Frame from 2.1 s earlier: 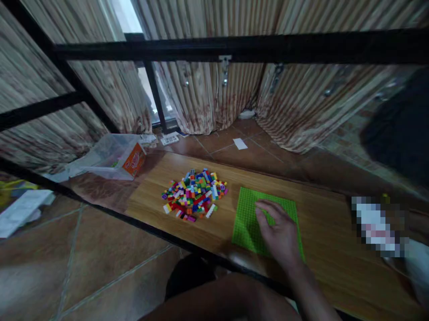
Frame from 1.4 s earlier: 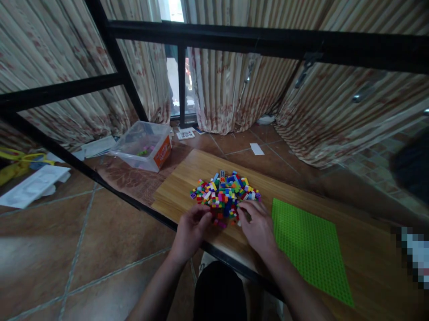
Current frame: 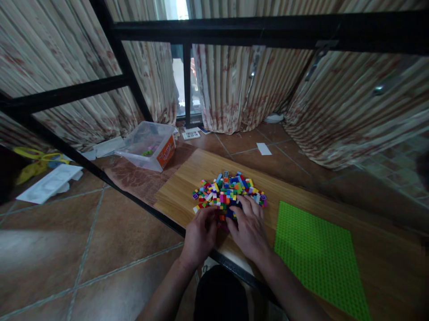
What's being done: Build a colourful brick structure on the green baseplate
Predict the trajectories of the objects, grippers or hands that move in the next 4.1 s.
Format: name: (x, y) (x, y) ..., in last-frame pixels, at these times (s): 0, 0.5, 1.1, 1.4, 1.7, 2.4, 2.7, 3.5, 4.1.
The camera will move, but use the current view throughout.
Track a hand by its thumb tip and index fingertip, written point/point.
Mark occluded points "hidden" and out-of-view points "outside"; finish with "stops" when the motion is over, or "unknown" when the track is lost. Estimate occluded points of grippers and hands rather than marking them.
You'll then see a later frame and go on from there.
blue brick: hidden (247, 206) (319, 216) (340, 225) (340, 244) (355, 241) (343, 238) (329, 237) hidden
left hand: (214, 221)/(219, 210) (215, 191)/(214, 185) (230, 172)/(230, 172) (230, 170)/(224, 170) (224, 167)/(224, 167) (305, 228)/(315, 229) (296, 226)/(302, 225) (305, 230)/(305, 223) (222, 178)/(221, 172)
right hand: (230, 217)/(229, 210) (253, 208)/(247, 205) (329, 220)/(319, 219) (351, 227)/(340, 226) (350, 223)/(332, 225) (344, 236)/(337, 230) (332, 232)/(324, 225) (325, 238)/(317, 228) (305, 228)/(296, 224)

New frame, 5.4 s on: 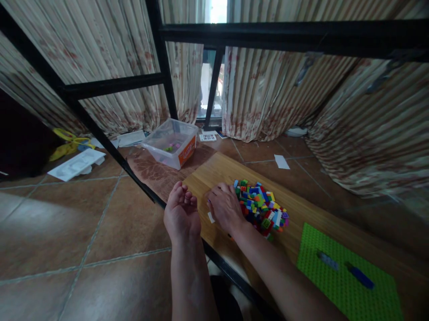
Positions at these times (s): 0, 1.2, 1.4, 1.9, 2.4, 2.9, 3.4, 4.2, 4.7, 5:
blue brick: (361, 277) (361, 277) (361, 277) (361, 277) (361, 277) (368, 279) (369, 273) (421, 303) hidden hidden
grey brick: (329, 261) (329, 261) (329, 261) (329, 261) (341, 265) (338, 263) (340, 263) (344, 267) stops
small purple brick: hidden (415, 296) (389, 295) (395, 304) (395, 309) (384, 313) stops
left hand: (183, 188)/(179, 185) (332, 237)/(331, 231) (338, 259)/(348, 250) (324, 255)/(334, 238) (335, 270)/(348, 259) (333, 267)/(346, 264) (336, 265)/(346, 267) (328, 262)/(344, 259) (331, 259)/(340, 262) (336, 259)/(338, 264)
right hand: (208, 201)/(206, 201) (405, 290)/(392, 278) (386, 295)/(368, 277) (396, 307)/(370, 290) (393, 310)/(376, 302) (391, 296)/(380, 285) (387, 282)/(372, 272) (406, 286)/(395, 285) (347, 272)/(340, 265) (348, 274)/(341, 268)

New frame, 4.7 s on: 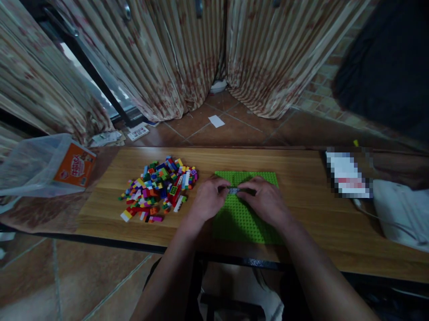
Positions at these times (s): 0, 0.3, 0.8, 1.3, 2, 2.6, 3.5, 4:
small purple brick: (260, 204) (260, 204) (260, 204) (260, 204) (260, 204) (260, 204) (242, 190) (240, 191)
right hand: (239, 192)/(237, 189) (240, 192)/(238, 191) (239, 193)/(237, 192) (240, 193)/(238, 193) (239, 193)/(237, 192) (262, 182)/(259, 183) (243, 192)/(241, 191) (243, 193)/(240, 192)

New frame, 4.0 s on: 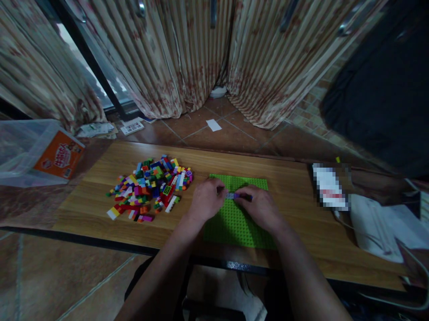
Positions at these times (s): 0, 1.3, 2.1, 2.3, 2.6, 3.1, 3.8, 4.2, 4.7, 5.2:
left hand: (226, 191)/(226, 191) (230, 188)/(226, 187) (230, 187)/(232, 186) (230, 188)/(231, 187) (230, 188)/(231, 187) (225, 186)/(231, 186) (238, 193)/(231, 185) (238, 192)/(231, 186) (238, 192)/(232, 186) (216, 175)/(220, 171)
right hand: (236, 198)/(233, 197) (251, 191)/(250, 179) (246, 197)/(239, 189) (247, 200)/(238, 191) (251, 201)/(244, 193) (246, 198)/(241, 196) (244, 198)/(240, 197) (245, 197)/(239, 197) (244, 198)/(240, 197) (267, 185)/(261, 184)

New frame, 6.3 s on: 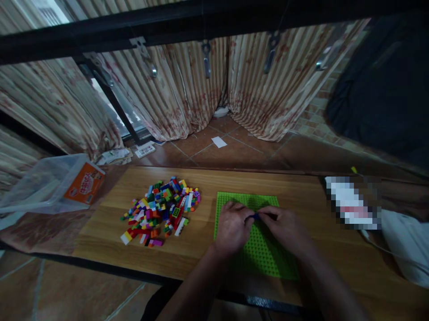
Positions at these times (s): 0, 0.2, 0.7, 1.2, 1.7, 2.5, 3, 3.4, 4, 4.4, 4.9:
bunch of colourful bricks: (161, 210) (161, 210) (161, 210) (161, 210) (161, 210) (161, 210) (149, 197) (146, 200) (126, 214) (108, 222) (108, 222)
left hand: (253, 219)/(256, 219) (253, 219)/(257, 222) (255, 218)/(257, 219) (241, 203)/(247, 198) (101, 207)/(106, 201) (142, 191)/(154, 192) (149, 194)/(154, 198) (149, 194)/(153, 197) (143, 191)/(151, 204) (138, 191)/(149, 204) (128, 194)/(143, 200)
right hand: (261, 213)/(255, 215) (261, 213)/(256, 215) (260, 212)/(258, 214) (257, 202)/(258, 203) (156, 216)/(146, 209) (152, 197)/(156, 192) (146, 189)/(150, 200) (158, 187)/(158, 198) (153, 194)/(157, 200) (157, 194)/(161, 202) (169, 200)/(171, 200)

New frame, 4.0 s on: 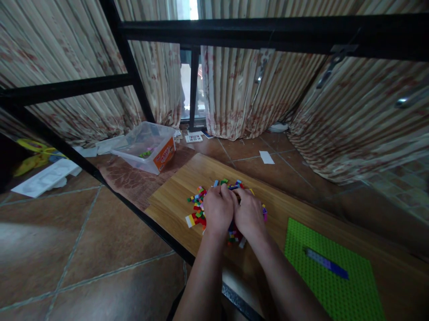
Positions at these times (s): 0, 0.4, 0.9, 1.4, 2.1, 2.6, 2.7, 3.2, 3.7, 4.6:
bunch of colourful bricks: (228, 205) (230, 211) (230, 211) (230, 211) (234, 210) (239, 194) (240, 195) (234, 196) (228, 203) (234, 207)
left hand: (226, 184)/(231, 200) (223, 182)/(228, 199) (212, 180)/(219, 191) (211, 181)/(215, 192) (229, 178)/(236, 187) (234, 190)/(244, 186) (234, 192)/(242, 187) (220, 188)/(229, 185) stops
right hand: (232, 191)/(228, 196) (239, 193)/(233, 201) (252, 206)/(248, 204) (219, 222)/(219, 212) (239, 192)/(237, 193) (242, 183)/(234, 186) (243, 184)/(235, 187) (256, 184)/(244, 184) (234, 188)/(229, 182) (244, 192)/(243, 184)

